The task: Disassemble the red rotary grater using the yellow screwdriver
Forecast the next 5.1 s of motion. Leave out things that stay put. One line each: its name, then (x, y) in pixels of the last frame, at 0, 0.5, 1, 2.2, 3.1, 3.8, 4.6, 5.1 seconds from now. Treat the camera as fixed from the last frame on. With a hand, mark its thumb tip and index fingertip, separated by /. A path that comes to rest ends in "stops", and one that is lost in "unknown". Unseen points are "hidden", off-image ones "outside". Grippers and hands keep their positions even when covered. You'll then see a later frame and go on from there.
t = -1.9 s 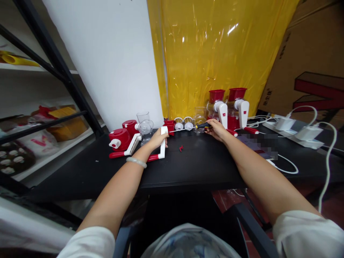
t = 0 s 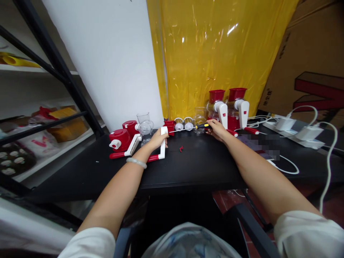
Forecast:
right hand: (205, 120)/(207, 123) (209, 117)/(208, 124) (205, 118)/(209, 123) (211, 111)/(212, 117) (211, 114)/(208, 123) (208, 121)/(208, 123) stops

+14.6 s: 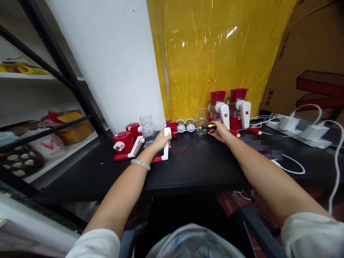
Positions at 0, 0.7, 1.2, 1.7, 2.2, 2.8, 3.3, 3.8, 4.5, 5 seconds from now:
yellow and black screwdriver: (203, 127) (204, 128) (204, 127) (203, 127) (206, 125) (209, 122) hidden hidden (208, 122) (208, 123)
right hand: (211, 121)/(212, 123) (212, 121)/(212, 123) (212, 120)/(212, 123) (210, 123)/(211, 123) (213, 117)/(216, 121) (218, 113)/(220, 117) unknown

